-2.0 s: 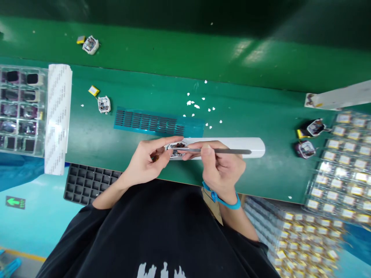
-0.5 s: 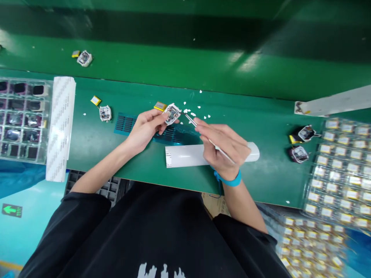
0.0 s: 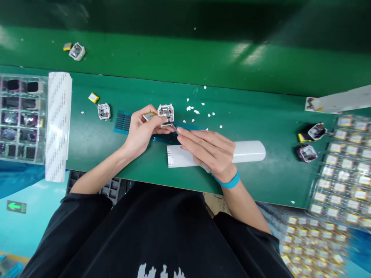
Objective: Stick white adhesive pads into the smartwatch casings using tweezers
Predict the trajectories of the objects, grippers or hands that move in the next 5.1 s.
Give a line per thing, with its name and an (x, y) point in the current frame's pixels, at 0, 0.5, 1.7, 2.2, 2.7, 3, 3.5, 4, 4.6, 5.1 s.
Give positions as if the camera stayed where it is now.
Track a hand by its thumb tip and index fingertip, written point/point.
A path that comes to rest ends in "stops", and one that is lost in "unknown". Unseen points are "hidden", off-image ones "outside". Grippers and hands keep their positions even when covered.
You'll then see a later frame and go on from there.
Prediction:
metal tweezers: (190, 148) (191, 150) (197, 144) (199, 140) (220, 136) (213, 140) (201, 150) (203, 139) (201, 143) (199, 140)
white smartwatch casing with yellow battery: (166, 114) (168, 114) (150, 61) stops
white smartwatch casing with yellow battery: (104, 111) (104, 111) (102, 112) (107, 116) (116, 115) (181, 129) (182, 135) (179, 137) (179, 139) (175, 137)
left hand: (168, 116)/(157, 119) (171, 117)/(162, 119) (102, 121)/(103, 105) (117, 121)/(108, 114) (120, 108)/(123, 114) (190, 125)/(189, 125) (183, 130)/(190, 133) (181, 134)/(183, 137) (186, 135)/(185, 139) (187, 133)/(180, 136)
right hand: (181, 143)/(171, 143) (182, 144)/(172, 139) (187, 137)/(183, 128) (191, 133)/(186, 127) (208, 131)/(196, 129) (194, 133)/(195, 126) (192, 134)/(185, 135) (190, 132)/(186, 131) (192, 134)/(182, 129) (191, 135)/(181, 130)

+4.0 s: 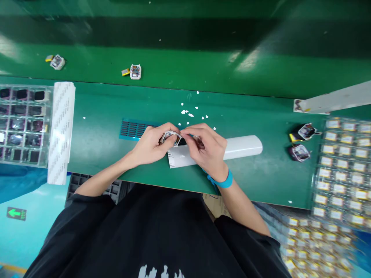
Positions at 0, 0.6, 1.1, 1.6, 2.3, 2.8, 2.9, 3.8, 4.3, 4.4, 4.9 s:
metal tweezers: (196, 140) (194, 144) (192, 141) (183, 145) (187, 141) (189, 145) (189, 146) (184, 143) (182, 150) (181, 151) (195, 134)
left hand: (176, 136)/(178, 139) (180, 137)/(180, 141) (180, 135)/(175, 137) (178, 134)/(169, 139) (178, 138)/(172, 141) (179, 135)/(174, 140) (178, 135)/(175, 140) (175, 136)/(174, 134) (173, 135)/(173, 134) (174, 137)/(172, 135) (178, 140)/(176, 133)
right hand: (184, 134)/(179, 133) (186, 136)/(176, 131) (185, 137)/(175, 132) (187, 138)/(173, 135) (180, 136)/(175, 135) (183, 137)/(175, 133) (183, 137)/(175, 133) (185, 134)/(174, 131) (187, 140)/(173, 134) (186, 140)/(173, 133) (176, 136)/(178, 139)

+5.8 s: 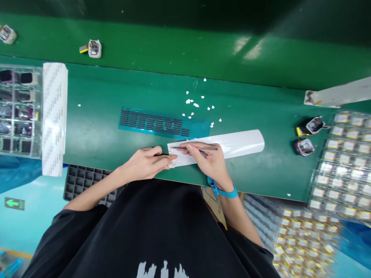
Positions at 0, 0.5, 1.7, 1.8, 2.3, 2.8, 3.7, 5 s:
metal tweezers: (196, 148) (214, 147) (220, 156) (219, 156) (219, 157) (215, 135) (219, 132) (184, 138)
white smartwatch casing with yellow battery: (175, 153) (169, 161) (181, 163) (182, 163) (183, 165) (190, 149) (172, 86) hidden
left hand: (166, 163)/(170, 161) (172, 156)/(177, 152) (186, 170)/(196, 150) (187, 171)/(196, 150) (185, 167)/(194, 153) (179, 143)/(182, 142) (165, 93)/(168, 98) (171, 105)/(161, 108)
right hand: (187, 144)/(179, 148) (213, 142)/(198, 145) (211, 149)/(197, 153) (210, 149)/(196, 154) (207, 152)/(194, 154) (207, 134)/(198, 133) (204, 125)/(211, 115) (180, 135)/(170, 132)

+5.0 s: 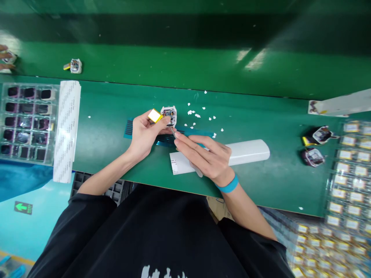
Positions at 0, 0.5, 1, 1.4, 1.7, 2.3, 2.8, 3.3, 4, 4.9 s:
metal tweezers: (185, 148) (192, 150) (237, 154) (227, 170) (229, 161) (232, 161) (232, 159) (233, 161) (234, 160) (234, 157)
white smartwatch casing with yellow battery: (169, 117) (171, 115) (153, 78) stops
blue film sheet with black strips: (165, 138) (165, 138) (175, 141) (180, 135) (192, 93) (194, 48) (193, 52) (173, 30) outside (190, 91)
left hand: (173, 117)/(164, 120) (174, 117)/(163, 107) (171, 136)/(174, 113) (169, 140)/(180, 134) (183, 97)/(188, 90) (196, 51)/(192, 37) (195, 55)/(193, 37) (179, 39)/(172, 28) (165, 3)/outside (213, 73)/(225, 41)
right hand: (182, 146)/(172, 143) (186, 142)/(177, 135) (232, 150)/(221, 138) (223, 172)/(218, 159) (227, 173)/(219, 158) (231, 173)/(221, 158) (231, 172)/(223, 156) (233, 173)/(224, 157) (234, 174)/(226, 158) (231, 172)/(225, 156)

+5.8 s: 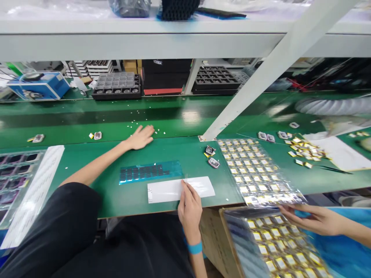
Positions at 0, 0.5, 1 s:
metal tweezers: (185, 179) (156, 175) (159, 169)
white adhesive pad backing sheet: (180, 189) (151, 186) (154, 177)
left hand: (152, 142)/(158, 136) (139, 167)/(147, 160) (135, 157)/(139, 151)
right hand: (183, 194)/(182, 180) (151, 189)/(150, 174) (152, 180)/(153, 167)

